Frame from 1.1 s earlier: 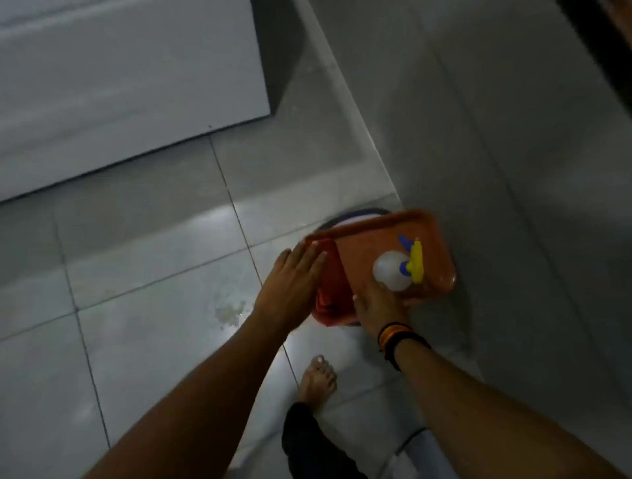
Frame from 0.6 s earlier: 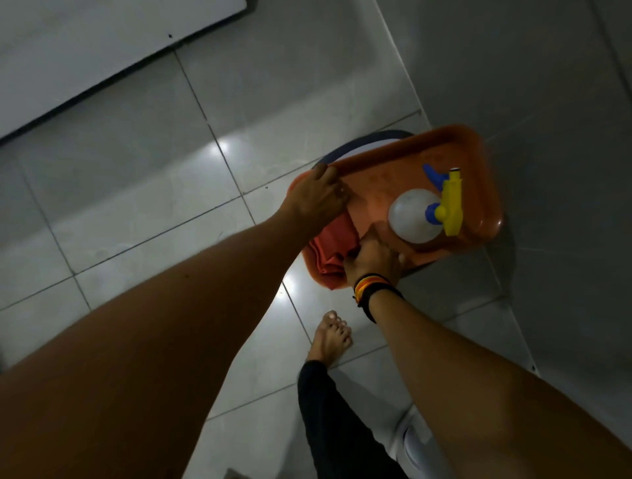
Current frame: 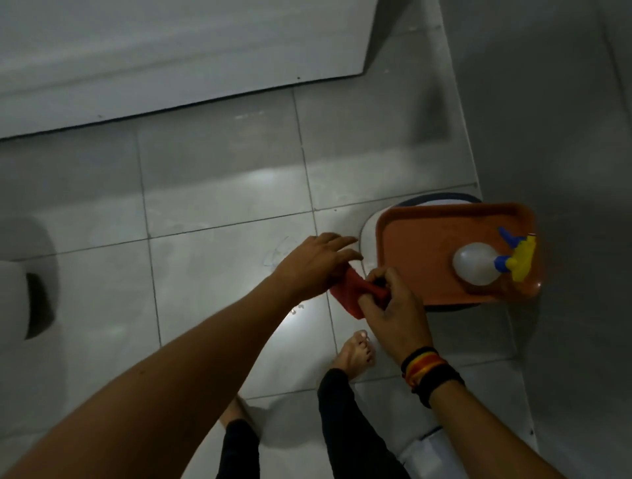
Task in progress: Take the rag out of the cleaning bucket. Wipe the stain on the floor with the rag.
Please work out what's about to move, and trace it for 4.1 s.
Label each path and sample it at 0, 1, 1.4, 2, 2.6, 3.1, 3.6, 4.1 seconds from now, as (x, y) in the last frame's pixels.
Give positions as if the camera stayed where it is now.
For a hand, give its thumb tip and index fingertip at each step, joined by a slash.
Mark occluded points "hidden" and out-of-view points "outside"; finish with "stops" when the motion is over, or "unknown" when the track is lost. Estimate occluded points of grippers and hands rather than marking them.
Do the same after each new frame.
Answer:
red folded rag: (354, 289) (295, 323) (281, 322) (284, 316) (273, 309) (260, 304) (264, 286) (277, 335)
left hand: (341, 278)/(362, 253) (267, 337)/(222, 317) (262, 335)/(217, 316) (260, 333)/(217, 312) (261, 323)/(213, 302) (261, 324)/(213, 302) (260, 324)/(213, 301) (242, 334)/(224, 309)
right hand: (360, 296)/(365, 286) (292, 318)/(316, 304) (273, 333)/(271, 311) (280, 319)/(279, 299) (270, 315)/(265, 296) (257, 310)/(249, 293) (255, 283)/(256, 265) (289, 315)/(295, 304)

